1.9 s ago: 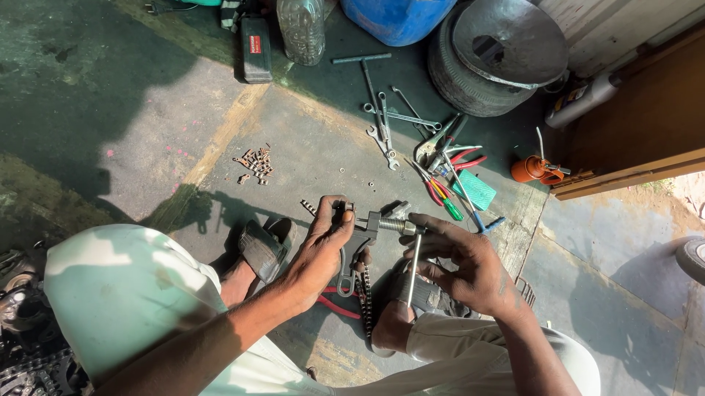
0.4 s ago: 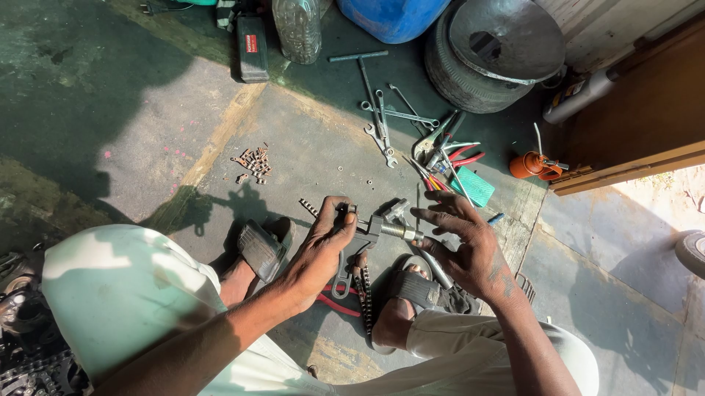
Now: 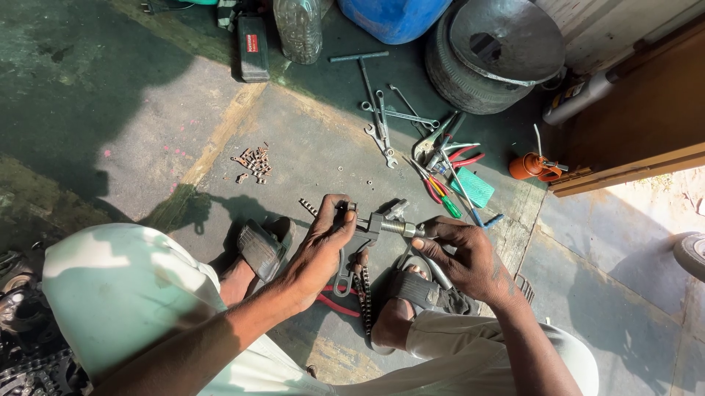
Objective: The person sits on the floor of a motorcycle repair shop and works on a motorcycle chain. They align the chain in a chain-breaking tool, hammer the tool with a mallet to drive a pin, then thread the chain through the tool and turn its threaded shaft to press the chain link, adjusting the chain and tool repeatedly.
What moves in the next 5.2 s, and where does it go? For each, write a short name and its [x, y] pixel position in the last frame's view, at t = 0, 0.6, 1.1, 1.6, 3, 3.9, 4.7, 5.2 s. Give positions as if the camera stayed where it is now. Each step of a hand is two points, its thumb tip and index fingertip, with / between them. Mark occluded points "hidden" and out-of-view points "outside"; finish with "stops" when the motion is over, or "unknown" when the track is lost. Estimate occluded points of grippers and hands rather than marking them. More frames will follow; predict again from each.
metal chain breaker tool with T-handle: [373, 227] [373, 223] [376, 233] [377, 232] [374, 230] [369, 231] [374, 237] [381, 249]
left hand: [354, 217]/[357, 216] [353, 216]/[356, 213] [359, 220]/[364, 218] [356, 216]/[360, 218] [375, 253]/[358, 215] [374, 253]/[350, 210] [376, 264]/[357, 217] [379, 276]/[364, 222]
right hand: [416, 245]/[418, 245] [430, 261]/[420, 216] [431, 229]/[442, 194] [435, 235]/[428, 215] [413, 236]/[413, 236] [408, 276]/[409, 213] [411, 260]/[422, 199] [426, 224]/[450, 180]

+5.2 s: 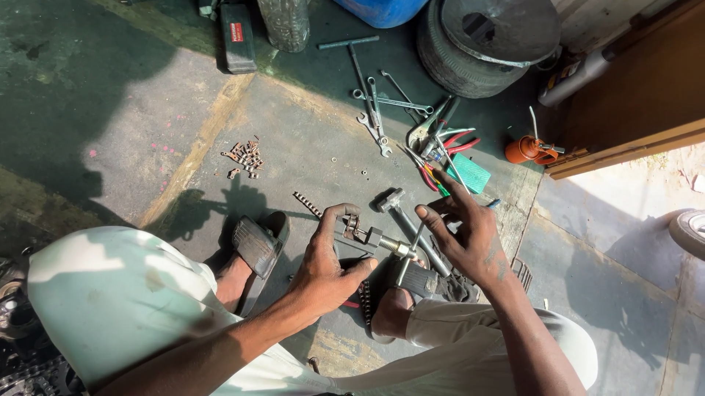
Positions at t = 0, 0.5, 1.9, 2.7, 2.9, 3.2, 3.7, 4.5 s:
left hand: [372, 266]/[356, 213] [373, 268]/[361, 215] [371, 258]/[353, 213] [371, 257]/[354, 223] [370, 258]/[354, 227] [369, 257]/[346, 219] [370, 257]/[350, 225] [371, 256]/[348, 226]
right hand: [418, 212]/[440, 167] [408, 230]/[428, 176] [394, 271]/[428, 173] [404, 264]/[407, 209] [405, 261]/[409, 216] [403, 261]/[406, 207] [397, 259]/[410, 188] [415, 216]/[406, 215]

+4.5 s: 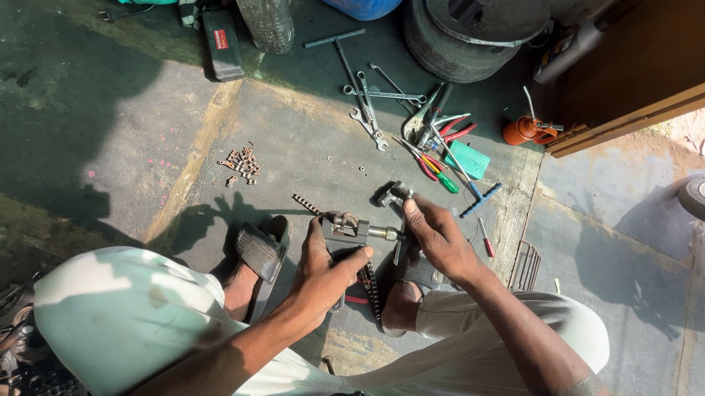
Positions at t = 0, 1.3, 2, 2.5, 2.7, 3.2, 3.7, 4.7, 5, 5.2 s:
metal chain breaker tool with T-handle: [362, 232] [377, 230] [374, 229] [371, 230] [371, 234] [368, 236] [356, 228] [364, 233] [367, 236] [370, 234]
left hand: [368, 254]/[343, 225] [376, 254]/[328, 200] [352, 236]/[359, 245] [351, 232]/[358, 242] [335, 223]/[354, 241] [372, 257]/[344, 238] [367, 248]/[347, 242] [370, 257]/[329, 224] [374, 259]/[322, 222] [377, 259]/[329, 221]
right hand: [408, 208]/[402, 206] [417, 209]/[427, 228] [406, 212]/[418, 231] [405, 214]/[413, 228] [402, 220]/[413, 234] [409, 207]/[413, 184] [414, 224]/[402, 195] [421, 220]/[412, 209] [417, 216]/[415, 210] [419, 209]/[417, 207]

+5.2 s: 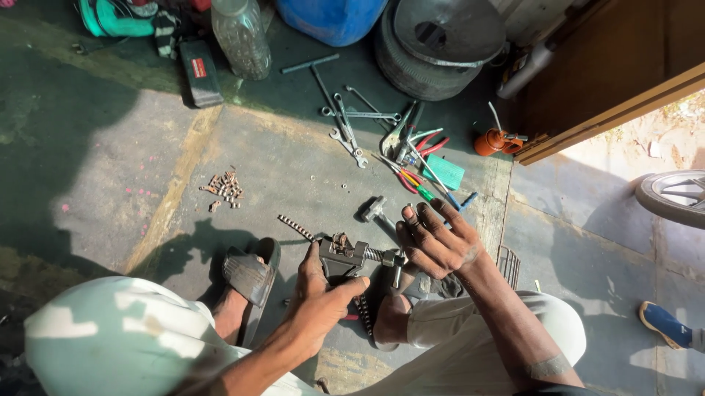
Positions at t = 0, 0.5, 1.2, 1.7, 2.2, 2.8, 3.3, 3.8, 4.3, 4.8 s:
metal chain breaker tool with T-handle: [359, 254] [369, 244] [391, 253] [433, 259] [438, 264] [442, 211] [500, 200] [552, 212] [616, 213] [517, 228]
motorcycle chain: [363, 314] [364, 329] [321, 276] [352, 271] [350, 262] [374, 221] [367, 252] [378, 246] [511, 253] [453, 268]
left hand: [367, 278]/[318, 244] [374, 273]/[321, 239] [396, 287]/[364, 243] [395, 301]/[420, 279] [404, 305]/[426, 293] [369, 230]/[343, 190] [356, 293]/[324, 250] [343, 270]/[333, 263] [387, 138]/[385, 123] [481, 157]/[495, 125]
right hand: [405, 227]/[402, 225] [407, 207]/[416, 215] [414, 198]/[395, 217] [480, 204]/[442, 221] [504, 211]/[451, 226] [543, 154]/[500, 182] [636, 152]/[553, 192] [672, 178]/[599, 200] outside/[669, 221] [619, 201]/[568, 239]

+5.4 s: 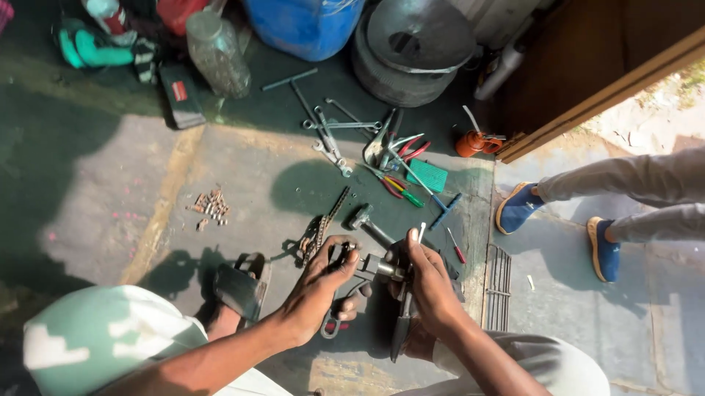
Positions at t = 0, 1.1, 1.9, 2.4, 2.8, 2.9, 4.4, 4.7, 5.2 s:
metal chain breaker tool with T-handle: [368, 268] [363, 267] [376, 278] [380, 256] [383, 237] [383, 236] [368, 234] [353, 227] [341, 229]
motorcycle chain: [319, 233] [335, 224] [332, 239] [339, 227] [314, 267] [313, 269] [355, 225] [339, 219] [328, 225]
left hand: [358, 255]/[362, 250] [340, 242]/[347, 256] [384, 281]/[368, 268] [386, 266]/[368, 249] [391, 248]/[364, 216] [391, 245]/[361, 212] [332, 222]/[363, 209] [312, 208]/[346, 207] [297, 211]/[333, 223]
right hand: [412, 234]/[392, 263] [403, 277]/[395, 246] [405, 264]/[412, 265] [398, 253]/[412, 251] [426, 246]/[395, 253] [426, 240]/[391, 261] [419, 235]/[386, 257] [392, 232]/[388, 221] [358, 298]/[378, 215]

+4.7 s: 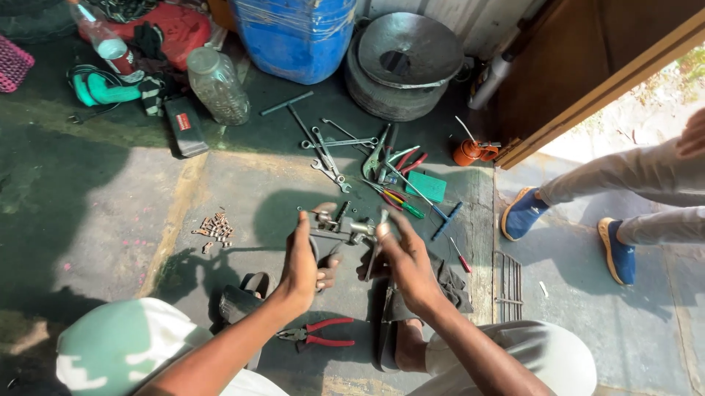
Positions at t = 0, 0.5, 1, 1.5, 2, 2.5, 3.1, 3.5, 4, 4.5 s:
metal chain breaker tool with T-handle: [345, 229] [332, 232] [328, 238] [348, 245] [351, 256] [354, 263] [361, 255] [357, 235] [339, 224] [336, 224]
motorcycle chain: [329, 222] [319, 228] [316, 228] [323, 227] [323, 224] [322, 227] [340, 219] [347, 218] stops
left hand: [301, 213]/[336, 209] [286, 217]/[324, 227] [282, 223]/[316, 250] [303, 227]/[338, 257] [307, 232]/[346, 254] [312, 238]/[352, 258] [329, 226]/[352, 254] [355, 232]/[338, 217] [350, 229]/[313, 217] [348, 227]/[307, 223]
right hand: [384, 231]/[380, 221] [353, 300]/[368, 215] [362, 295]/[362, 226] [375, 282]/[388, 231] [385, 262]/[383, 235] [386, 246]/[385, 240] [388, 263]/[395, 246] [392, 241]/[371, 247] [374, 225]/[379, 244] [373, 220]/[378, 244]

